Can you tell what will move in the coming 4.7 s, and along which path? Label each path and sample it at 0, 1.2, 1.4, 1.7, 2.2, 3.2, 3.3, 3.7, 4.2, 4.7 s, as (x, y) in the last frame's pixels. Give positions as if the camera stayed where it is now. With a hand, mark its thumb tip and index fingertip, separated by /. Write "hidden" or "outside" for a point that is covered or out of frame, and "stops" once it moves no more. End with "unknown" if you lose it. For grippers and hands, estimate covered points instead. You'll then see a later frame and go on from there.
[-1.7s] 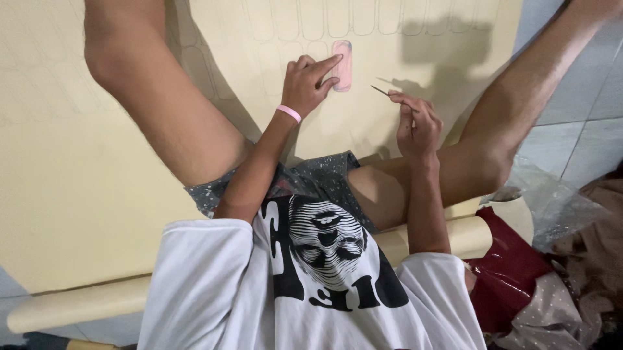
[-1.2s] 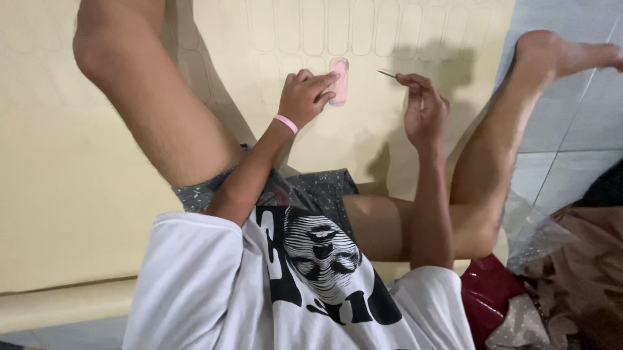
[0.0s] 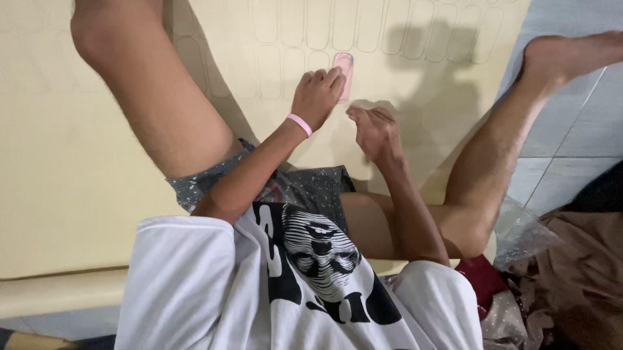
pink oblong template: (342, 77) (356, 84) (356, 84) (356, 83) (360, 82) (356, 84) (355, 84) (352, 84) (370, 86) (371, 85)
thin metal tracing tool: (354, 114) (388, 91) (387, 91) (387, 90) (378, 100) (361, 119) (356, 114) (375, 100) (399, 100) (398, 100)
left hand: (330, 91)/(337, 78) (350, 100)/(351, 85) (350, 100)/(351, 85) (348, 99)/(350, 84) (360, 105)/(364, 96) (343, 99)/(355, 84) (343, 98)/(354, 83) (346, 98)/(348, 88) (363, 101)/(362, 91) (365, 102)/(363, 91)
right hand: (358, 112)/(351, 109) (395, 101)/(388, 93) (394, 102)/(386, 93) (395, 99)/(387, 92) (367, 99)/(357, 102) (368, 126)/(360, 121) (364, 123)/(357, 119) (385, 112)/(376, 106) (409, 108)/(403, 101) (406, 106)/(402, 100)

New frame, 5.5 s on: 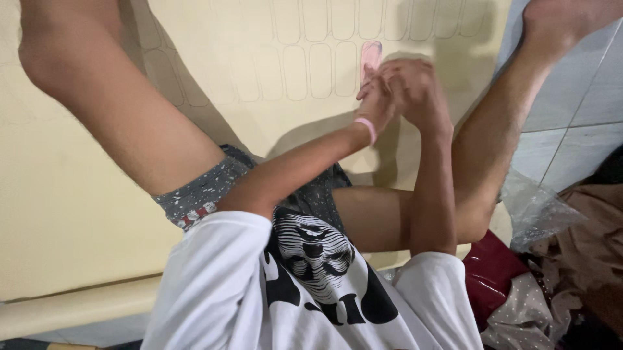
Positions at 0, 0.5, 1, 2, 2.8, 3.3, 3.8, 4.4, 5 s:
pink oblong template: (370, 66) (371, 66) (364, 65) (303, 24) (371, 33) (378, 59) (378, 59) (371, 62) (371, 66)
thin metal tracing tool: hidden hidden (379, 92) (417, 75) hidden hidden hidden (405, 66) (404, 71)
left hand: (377, 92)/(381, 75) (378, 95)/(376, 81) (355, 78)/(362, 65) (315, 29)/(305, 31) (110, 123)/(79, 112) (198, 167)/(168, 158) (188, 164)/(161, 161) (333, 68)/(331, 57) (352, 79)/(350, 68)
right hand: (391, 76)/(381, 78) (382, 54)/(376, 59) (391, 100)/(382, 96) (425, 72)/(416, 71) (362, 55)/(392, 18) (375, 79)/(391, 48) (377, 74)/(395, 43) (370, 91)/(382, 56) (370, 96)/(382, 60)

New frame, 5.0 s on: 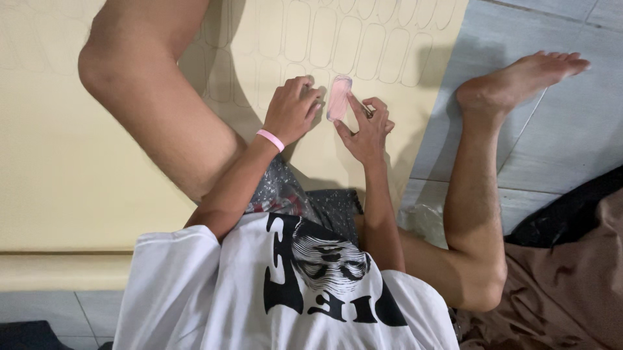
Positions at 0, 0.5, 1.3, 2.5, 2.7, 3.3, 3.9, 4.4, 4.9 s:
pink oblong template: (339, 99) (340, 93) (340, 96) (348, 103) (354, 103) stops
thin metal tracing tool: (368, 110) hidden hidden (370, 122) (381, 123) (388, 121) hidden hidden (364, 136)
left hand: (318, 107)/(318, 96) (340, 109)/(342, 94) (335, 110)/(349, 92) (341, 118)/(340, 111) (347, 119)/(344, 113) (346, 119)/(344, 113) (356, 114)/(364, 102) (348, 111)/(363, 95) (349, 113)/(353, 103)
right hand: (334, 125)/(349, 96) (345, 117)/(370, 89) (347, 106)/(342, 104) (377, 129)/(370, 123) (387, 128)/(379, 123) (395, 123)/(388, 119) (382, 107)/(371, 108) (365, 100)/(360, 103) (370, 143)/(363, 137)

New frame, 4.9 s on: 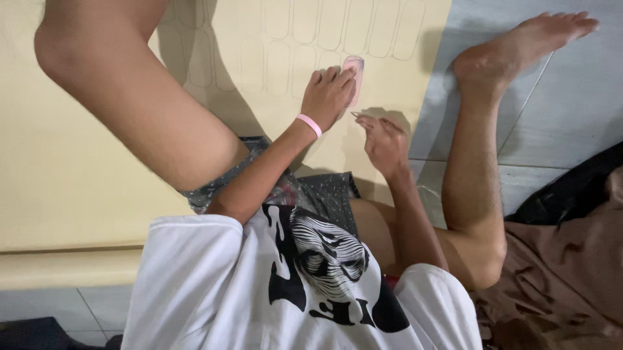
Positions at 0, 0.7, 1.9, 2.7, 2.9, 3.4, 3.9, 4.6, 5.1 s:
pink oblong template: (351, 80) (366, 85) (371, 72) (368, 79) (368, 74) (364, 81) (385, 83) stops
thin metal tracing tool: (362, 117) (390, 100) (413, 82) (388, 59) (384, 74) (375, 109) (417, 98) (434, 87) (415, 97)
left hand: (345, 93)/(348, 83) (356, 103)/(352, 95) (366, 93)/(371, 82) (375, 93)/(379, 76) (363, 92)/(371, 77) (353, 92)/(359, 84) (378, 102)/(378, 85) (390, 89)/(387, 81) (383, 91)/(389, 82)
right hand: (369, 124)/(360, 118) (396, 108)/(389, 102) (416, 86)/(408, 80) (395, 62)/(387, 63) (395, 94)/(387, 90) (384, 109)/(375, 110) (425, 103)/(417, 100) (442, 90)/(434, 86) (390, 94)/(390, 88)

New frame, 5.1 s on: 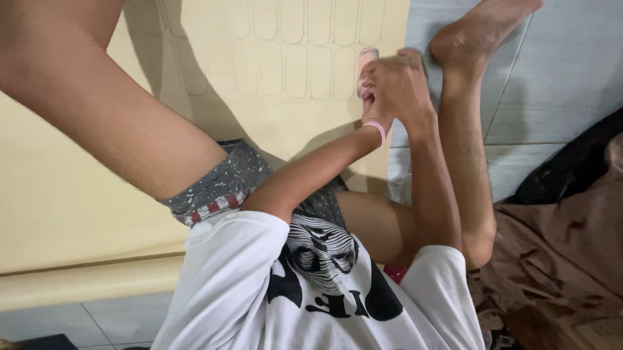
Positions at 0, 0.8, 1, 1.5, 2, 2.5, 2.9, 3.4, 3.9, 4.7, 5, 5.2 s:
pink oblong template: (367, 72) (363, 73) (363, 72) (378, 72) (383, 73) (383, 64) (386, 58) (387, 70) (385, 70) (386, 71) (379, 97) (377, 109)
thin metal tracing tool: (394, 83) (370, 101) (370, 101) (416, 88) (418, 87) (417, 87) (417, 86) (419, 87) (418, 85) (421, 80) (414, 75) (417, 74)
left hand: (364, 82)/(370, 72) (354, 84)/(363, 67) (353, 83)/(361, 70) (376, 92)/(385, 60) (380, 92)/(391, 57) (379, 81)/(391, 48) (380, 77)/(393, 42) (384, 90)/(394, 55) (382, 92)/(392, 57) (380, 92)/(389, 65) (368, 114)/(377, 98) (366, 126)/(374, 112)
right hand: (369, 83)/(368, 78) (379, 112)/(371, 109) (383, 103)/(373, 101) (424, 92)/(416, 88) (427, 90)/(420, 88) (425, 89)/(419, 87) (425, 88)/(419, 87) (426, 88)/(421, 87) (427, 87)/(422, 84) (429, 84)/(423, 82) (421, 80)/(415, 77) (424, 80)/(419, 75)

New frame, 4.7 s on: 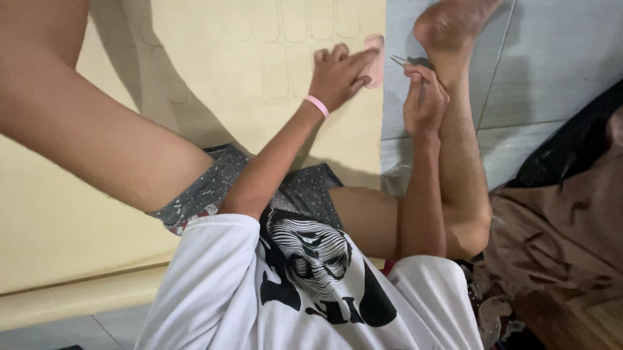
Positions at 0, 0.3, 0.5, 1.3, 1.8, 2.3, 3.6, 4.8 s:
pink oblong template: (373, 61) (368, 88) (367, 101) (374, 62) (373, 60) (374, 62) (372, 61) (323, 89)
thin metal tracing tool: (409, 68) (401, 63) (404, 62) (404, 67) (403, 66) (405, 68) (389, 83) outside
left hand: (369, 83)/(375, 55) (359, 108)/(367, 90) (358, 120)/(365, 104) (370, 83)/(377, 39) (368, 81)/(375, 37) (367, 83)/(373, 42) (368, 73)/(372, 62) (282, 88)/(281, 78)
right hand: (417, 71)/(411, 69) (409, 67)/(403, 65) (412, 67)/(406, 63) (413, 68)/(406, 68) (412, 67)/(406, 67) (413, 70)/(407, 69) (397, 90)/(390, 86) outside

